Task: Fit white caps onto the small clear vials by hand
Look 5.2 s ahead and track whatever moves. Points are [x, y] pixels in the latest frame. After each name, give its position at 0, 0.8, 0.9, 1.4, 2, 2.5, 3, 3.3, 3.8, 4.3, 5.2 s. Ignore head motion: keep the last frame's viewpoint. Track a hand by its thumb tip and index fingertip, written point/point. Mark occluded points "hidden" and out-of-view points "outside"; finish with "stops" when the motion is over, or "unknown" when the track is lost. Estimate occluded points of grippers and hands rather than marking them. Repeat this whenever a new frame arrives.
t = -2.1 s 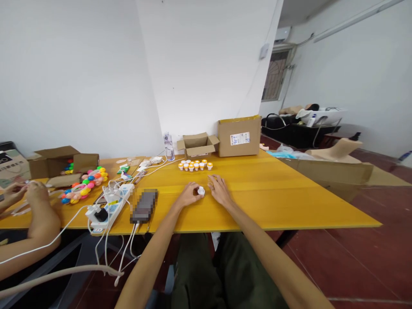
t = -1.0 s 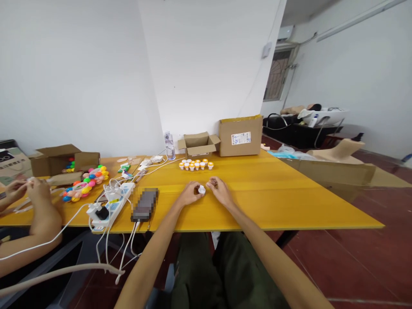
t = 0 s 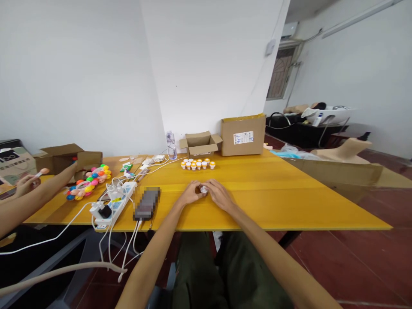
right hand: [206, 187]/[198, 187] [204, 186]/[199, 187] [204, 186]/[200, 187] [203, 185]/[204, 188] [208, 184]/[207, 188] [209, 189]/[205, 190] [207, 190]/[203, 189] [207, 189]/[204, 189] [208, 187]/[203, 188] [213, 184]/[207, 178] [211, 182]/[207, 179]

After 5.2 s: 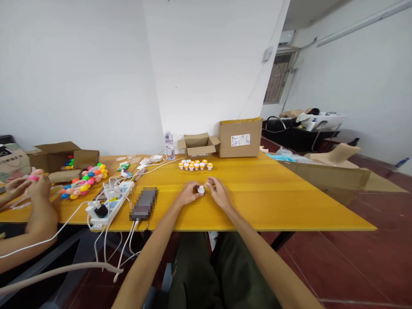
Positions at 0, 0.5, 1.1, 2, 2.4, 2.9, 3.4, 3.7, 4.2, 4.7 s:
right hand: [208, 183]/[205, 180] [203, 186]/[199, 182] [203, 189]/[197, 187] [203, 190]/[197, 187] [203, 189]/[198, 187] stops

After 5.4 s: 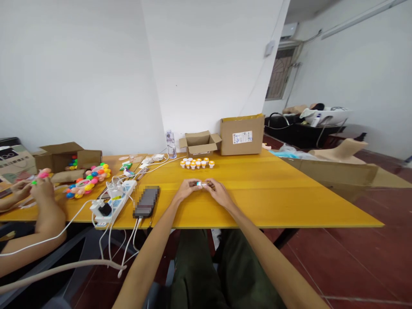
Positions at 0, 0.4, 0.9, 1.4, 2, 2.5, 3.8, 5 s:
right hand: [204, 186]/[202, 185] [203, 185]/[203, 187] [205, 186]/[203, 184] [204, 186]/[203, 186] [204, 186]/[202, 185] [204, 188]/[201, 184] [205, 186]/[201, 183] [208, 181]/[204, 175]

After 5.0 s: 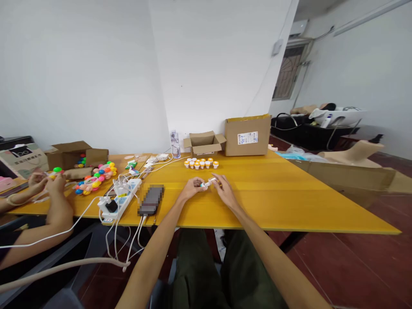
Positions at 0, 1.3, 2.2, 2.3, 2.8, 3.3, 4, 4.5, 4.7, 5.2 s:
right hand: [212, 181]/[208, 174] [209, 185]/[205, 181] [209, 187]/[206, 184] stops

